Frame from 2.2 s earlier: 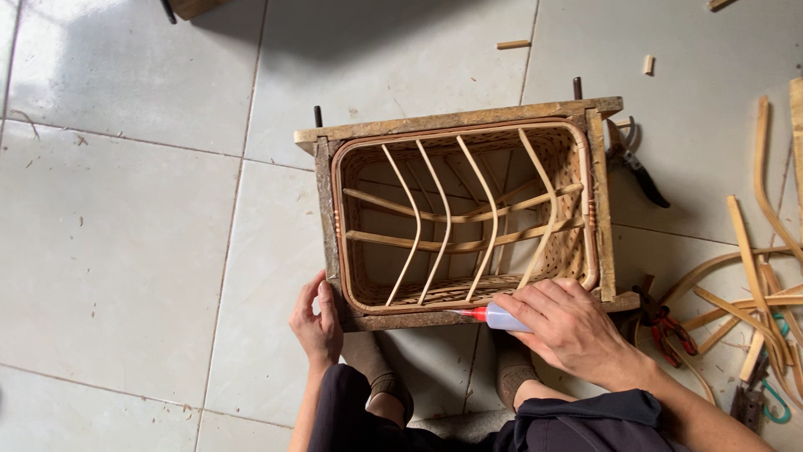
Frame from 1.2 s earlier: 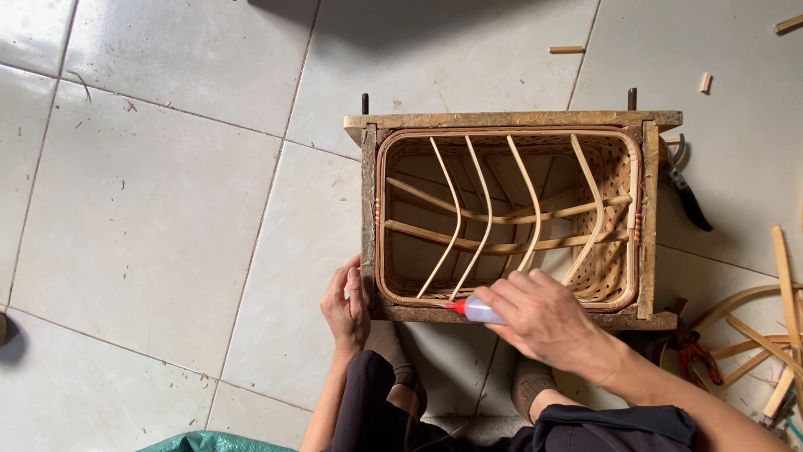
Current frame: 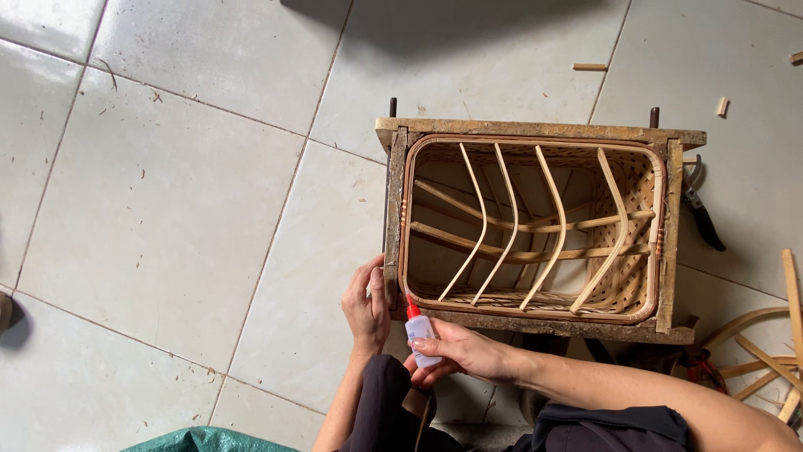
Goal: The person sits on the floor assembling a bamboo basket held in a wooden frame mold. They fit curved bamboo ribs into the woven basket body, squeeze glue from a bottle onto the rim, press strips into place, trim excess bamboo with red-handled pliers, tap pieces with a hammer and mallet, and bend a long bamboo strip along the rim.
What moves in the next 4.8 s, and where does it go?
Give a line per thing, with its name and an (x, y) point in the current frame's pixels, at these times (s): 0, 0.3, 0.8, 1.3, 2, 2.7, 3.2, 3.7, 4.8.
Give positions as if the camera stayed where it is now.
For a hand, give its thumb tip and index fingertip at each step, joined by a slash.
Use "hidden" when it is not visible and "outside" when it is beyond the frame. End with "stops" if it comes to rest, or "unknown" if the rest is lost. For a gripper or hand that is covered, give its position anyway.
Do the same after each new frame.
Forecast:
small glue bottle with red nozzle: (422, 334) (420, 284) (415, 246) (413, 253) (754, 304) (768, 330) stops
wooden mold with basket and pale bamboo ribs: (534, 230) (534, 230) (534, 230) (534, 230) (534, 230) (500, 257) (524, 256) (387, 137) outside
left hand: (375, 268)/(380, 256) (375, 268)/(380, 256) (375, 270)/(378, 257) (373, 270)/(374, 255) (445, 345)/(448, 334) (426, 319)/(423, 313) (421, 319)/(414, 307) (364, 253)/(340, 238) (302, 101)/(293, 61)
right hand: (419, 336)/(406, 334) (417, 293)/(407, 286) (410, 247)/(400, 255) (408, 254)/(398, 263) (703, 285)/(730, 278) (653, 344)/(619, 317) (632, 311)/(600, 278) (497, 198)/(487, 196) (411, 89)/(413, 77)

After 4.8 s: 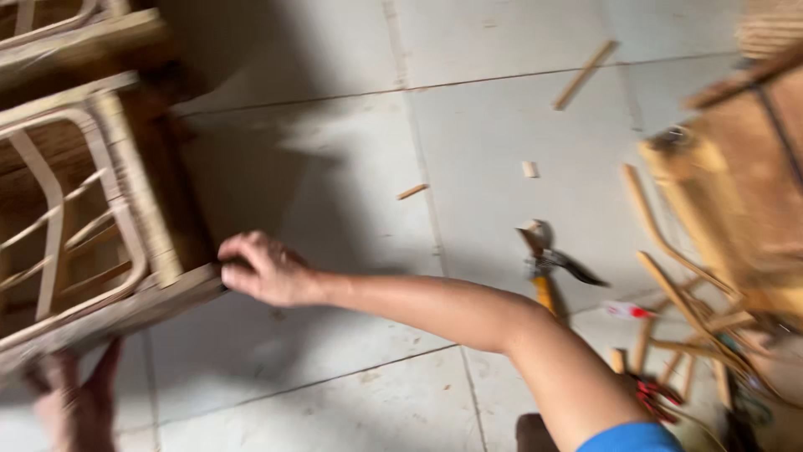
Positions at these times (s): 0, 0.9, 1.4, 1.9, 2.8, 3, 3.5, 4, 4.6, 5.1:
wooden mold with basket and pale bamboo ribs: (82, 226) hidden hidden hidden (7, 217) stops
reddish wooden mold with woven basket: (759, 157) (759, 157) (798, 146) (797, 164) (413, 318) (406, 335) (422, 372) stops
knife with long wooden handle: (581, 433) (581, 433) (581, 433) (581, 433) (581, 433) (581, 433) (581, 433) (579, 435) (598, 424) (455, 214)
left hand: (108, 336)/(68, 311) (478, 256)/(460, 213) (683, 93)/(625, 47) (648, 112)/(641, 99) outside outside outside/(376, 437) outside (284, 285)/(258, 269) (306, 285)/(284, 269)
right hand: (222, 271)/(222, 250) (796, 308)/outside outside outside (456, 239)/(469, 195) (448, 266)/(455, 221) (556, 383)/(555, 372) (568, 438)/(568, 411) (589, 403)/(592, 398) (371, 250)/(379, 240)

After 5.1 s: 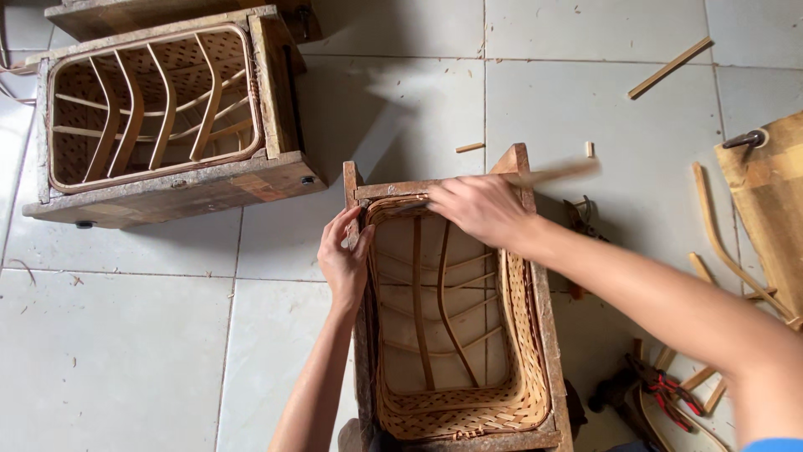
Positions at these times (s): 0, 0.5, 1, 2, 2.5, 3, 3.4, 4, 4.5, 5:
knife with long wooden handle: (521, 180) (457, 130) (460, 139) (587, 167) (625, 294) outside outside outside outside outside
left hand: (371, 225)/(356, 207) (373, 230)/(340, 207) (371, 233)/(337, 208) (416, 208)/(422, 200) (423, 271)/(449, 246) (480, 425)/(494, 408) (474, 424)/(490, 409) (477, 423)/(488, 409) stops
right hand: (434, 207)/(443, 200) (403, 188)/(424, 175) (401, 188)/(418, 180) (520, 196)/(527, 187) (571, 321)/(551, 304) (551, 450)/(523, 406) (542, 444)/(518, 404) (533, 448)/(502, 409) (541, 447)/(513, 405) outside/(515, 405)

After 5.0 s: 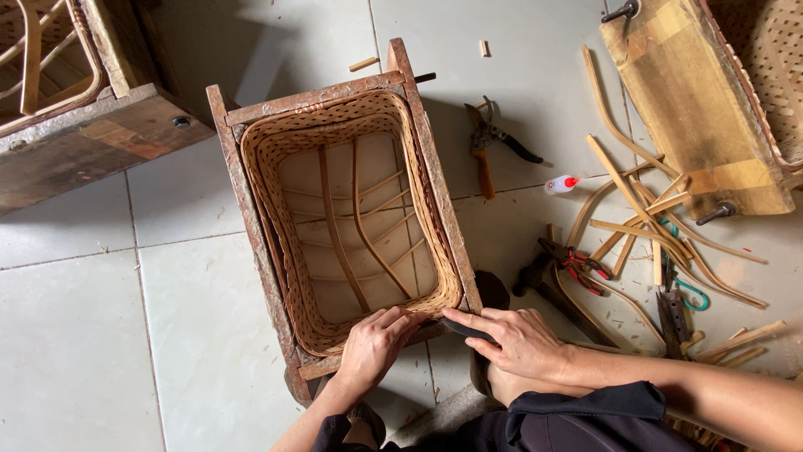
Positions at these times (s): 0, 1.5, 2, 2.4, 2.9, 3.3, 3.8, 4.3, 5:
knife with long wooden handle: (483, 335) (614, 312) (557, 369) (566, 356) (577, 348) (389, 341) (467, 364) (460, 396) (360, 229)
left hand: (414, 330)/(419, 312) (439, 345)/(430, 305) (456, 334)/(462, 292) (456, 332)/(462, 291) (451, 325)/(459, 285) (338, 361)/(331, 324) (340, 354)/(337, 323) (338, 355)/(334, 323) (333, 319)/(287, 296)
right hand: (472, 343)/(440, 306) (497, 311)/(484, 289) (497, 292)/(502, 321) (501, 289)/(498, 320) (503, 284)/(501, 314) (385, 348)/(372, 318) (372, 345)/(369, 320) (377, 357)/(357, 320) (331, 288)/(328, 282)

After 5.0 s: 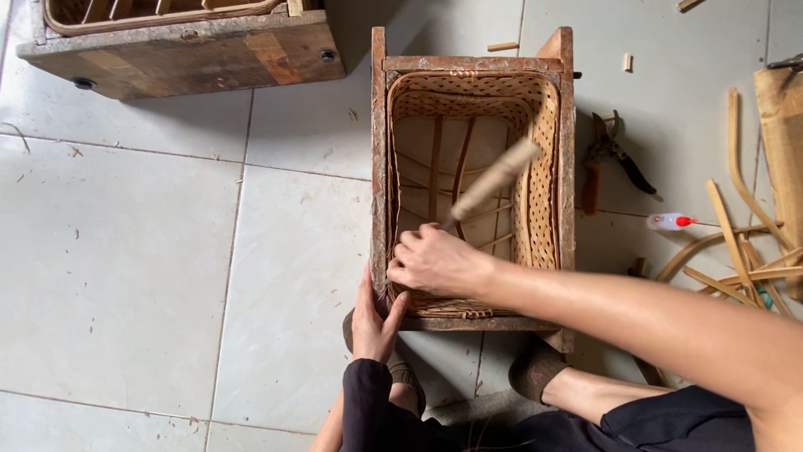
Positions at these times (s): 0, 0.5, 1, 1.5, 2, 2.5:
knife with long wooden handle: (457, 216) (372, 234) (321, 281) (566, 69) (392, 20) (371, 33)
left hand: (408, 295)/(368, 259) (399, 301)/(376, 274) (398, 322)/(382, 300) (402, 270)/(359, 230) (390, 157)/(359, 127) (396, 159)/(364, 129)
right hand: (412, 265)/(410, 258) (394, 279)/(402, 256) (383, 281)/(380, 273) (490, 131)/(488, 128) (381, 94)/(396, 90) (384, 102)/(401, 97)

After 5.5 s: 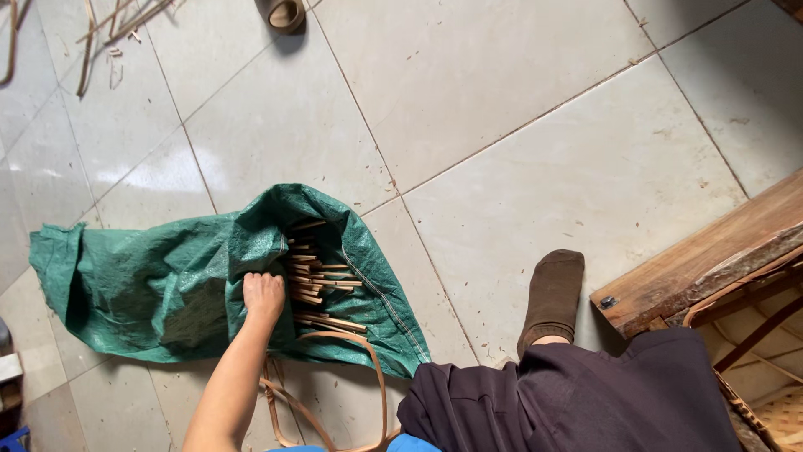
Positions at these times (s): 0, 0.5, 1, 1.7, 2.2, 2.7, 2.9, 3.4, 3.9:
long thin bamboo strip: hidden hidden (384, 287) outside (731, 341) (698, 261) (671, 272) (766, 410) outside
left hand: (278, 275)/(276, 281) (318, 291)/(319, 293) (484, 299)/(490, 293) outside (562, 270)/(572, 249) (556, 164)/(565, 166) (531, 149)/(541, 148) (540, 129)/(531, 128) outside

